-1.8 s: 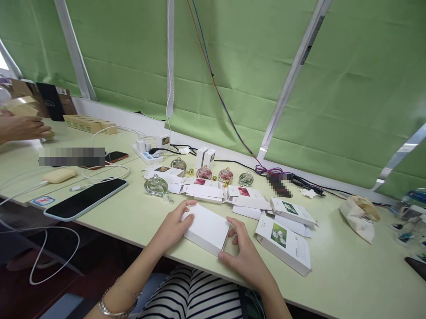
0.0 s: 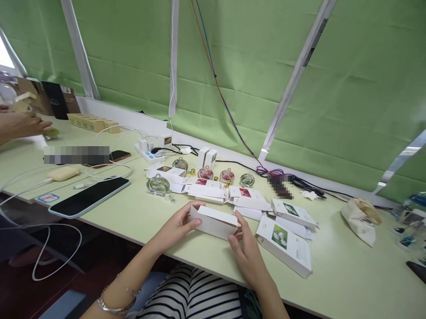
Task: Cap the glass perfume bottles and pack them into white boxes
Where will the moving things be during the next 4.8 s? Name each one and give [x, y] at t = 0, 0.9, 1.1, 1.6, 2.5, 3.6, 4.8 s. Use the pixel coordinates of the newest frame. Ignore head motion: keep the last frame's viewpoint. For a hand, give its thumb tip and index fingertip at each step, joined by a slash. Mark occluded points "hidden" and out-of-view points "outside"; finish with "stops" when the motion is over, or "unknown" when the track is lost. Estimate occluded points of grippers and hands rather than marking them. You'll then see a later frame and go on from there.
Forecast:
plain white cardboard insert: [214, 222] [213, 225] [214, 225] [212, 233] [213, 236] [205, 230] [205, 230]
white box with green flower picture: [284, 244] [284, 244] [284, 244] [284, 244] [277, 237] [251, 239] [258, 244]
left hand: [201, 218]/[204, 206] [199, 217]/[207, 217] [200, 220]/[207, 219] [204, 237]/[204, 200] [204, 256]/[214, 215] [253, 259]/[261, 262] [261, 266]/[267, 238]
right hand: [232, 234]/[235, 212] [235, 232]/[234, 215] [235, 234]/[231, 219] [225, 245]/[225, 234] [270, 239]/[272, 217] [251, 272]/[247, 222] [258, 276]/[247, 242]

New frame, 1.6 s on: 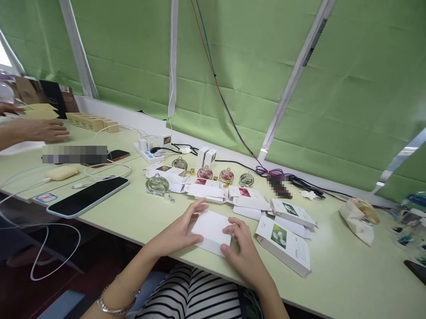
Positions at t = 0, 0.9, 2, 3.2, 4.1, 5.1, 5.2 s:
plain white cardboard insert: [212, 232] [212, 235] [204, 230] [204, 230] [218, 236] [206, 242] [205, 241]
white box with green flower picture: [283, 243] [276, 236] [251, 239] [257, 243] hidden [243, 247] [242, 246]
left hand: [203, 236]/[204, 200] [203, 256]/[214, 215] [252, 258]/[260, 261] [261, 266]/[266, 237] [217, 267]/[228, 208] [202, 263]/[215, 221] [202, 263]/[215, 222]
right hand: [225, 245]/[224, 233] [269, 238]/[271, 216] [251, 272]/[246, 221] [257, 275]/[246, 242] unknown

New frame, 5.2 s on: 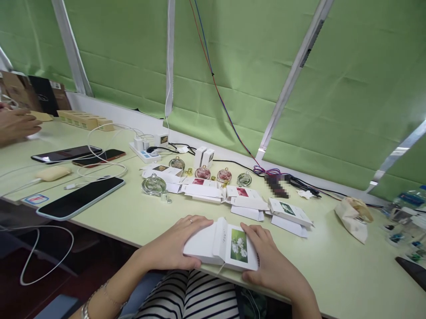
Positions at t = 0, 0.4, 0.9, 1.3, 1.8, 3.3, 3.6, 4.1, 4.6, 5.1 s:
plain white cardboard insert: [203, 243] [202, 248] [199, 249] [194, 245] [190, 239] [190, 239] [189, 234] [193, 233] [195, 234] [198, 238]
white box with green flower picture: [240, 247] [242, 250] [236, 250] [233, 250] [230, 249] [226, 244] [227, 242] [234, 237] [235, 240] [237, 245]
left hand: [200, 265]/[213, 223] [200, 274]/[216, 229] [196, 269]/[213, 233] [194, 261]/[206, 222] [195, 253]/[201, 216] [196, 251]/[204, 223] [196, 242]/[200, 215] [190, 258]/[202, 217] [192, 253]/[203, 221] [189, 258]/[206, 228]
right hand: [248, 279]/[242, 225] [251, 280]/[243, 227] [246, 280]/[238, 228] [242, 281]/[234, 229] [236, 278]/[234, 227] [231, 268]/[231, 228] [228, 265]/[229, 227] [234, 252]/[235, 223] [235, 262]/[234, 225] [237, 266]/[235, 230]

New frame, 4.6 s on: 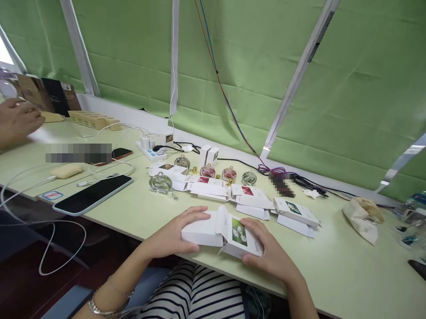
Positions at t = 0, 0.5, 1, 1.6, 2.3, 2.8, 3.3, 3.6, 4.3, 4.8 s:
plain white cardboard insert: [202, 230] [204, 234] [206, 231] [246, 228] [253, 246] [239, 264] [247, 234] [239, 235] [232, 238] [235, 227]
white box with green flower picture: [241, 237] [242, 242] [244, 240] [245, 253] [264, 239] [253, 245] [250, 239] [240, 240] [236, 245] [237, 235]
left hand: [198, 249]/[209, 218] [196, 254]/[211, 224] [199, 248]/[217, 224] [234, 228]/[255, 222] [238, 252]/[302, 224] [225, 255]/[276, 266] [244, 283]/[236, 179] [231, 250]/[221, 199] [230, 250]/[229, 207] [230, 247]/[230, 208]
right hand: [241, 259]/[240, 222] [243, 263]/[241, 227] [246, 262]/[244, 225] [245, 265]/[242, 211] [239, 243]/[266, 209] [243, 241]/[270, 219] [231, 259]/[241, 212] [233, 252]/[244, 210] [246, 261]/[236, 237] [225, 273]/[220, 244]

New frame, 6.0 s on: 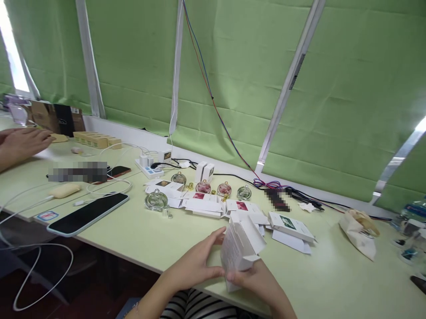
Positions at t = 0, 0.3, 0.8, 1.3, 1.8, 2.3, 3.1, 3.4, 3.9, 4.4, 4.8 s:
white box with green flower picture: [238, 252] [274, 243] [271, 250] stops
round pale green glass perfume bottle: [156, 201] [156, 201] [156, 201] [156, 201] [154, 203] [174, 220] [212, 251] [212, 251] [213, 251] [215, 247] [215, 247]
small silver spray nozzle: [170, 215] [170, 215] [170, 215] [170, 215] [170, 215] [170, 215] hidden hidden [182, 228] [215, 271] [216, 268]
left hand: [224, 274]/[227, 228] [221, 269]/[224, 228] [221, 269]/[227, 237] [212, 249]/[217, 250] [156, 200]/[153, 188] unknown
right hand: [227, 274]/[228, 240] [257, 257]/[258, 243] [285, 269]/[283, 232] [229, 264]/[218, 260] [220, 264]/[211, 259] [219, 263]/[211, 256] [220, 260]/[218, 245] [220, 260]/[218, 246] [222, 256]/[222, 238] [220, 279]/[212, 257] [218, 275]/[211, 257]

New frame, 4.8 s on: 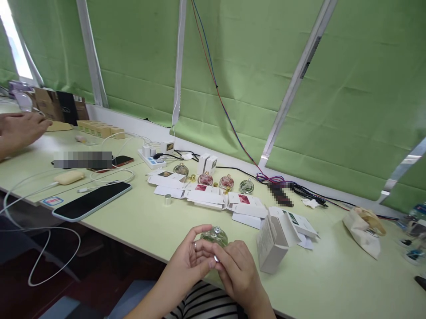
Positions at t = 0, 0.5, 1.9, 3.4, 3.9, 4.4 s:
round pale green glass perfume bottle: [214, 238] [214, 242] [218, 252] stops
small silver spray nozzle: [216, 259] [239, 232] [225, 239] [223, 239] stops
left hand: [217, 258]/[211, 231] [207, 245]/[207, 222] [213, 261]/[224, 234] stops
right hand: [218, 266]/[211, 248] [238, 234]/[235, 229] [226, 241]/[226, 235] [228, 243]/[226, 243] [226, 244]/[224, 242] [227, 245]/[226, 246]

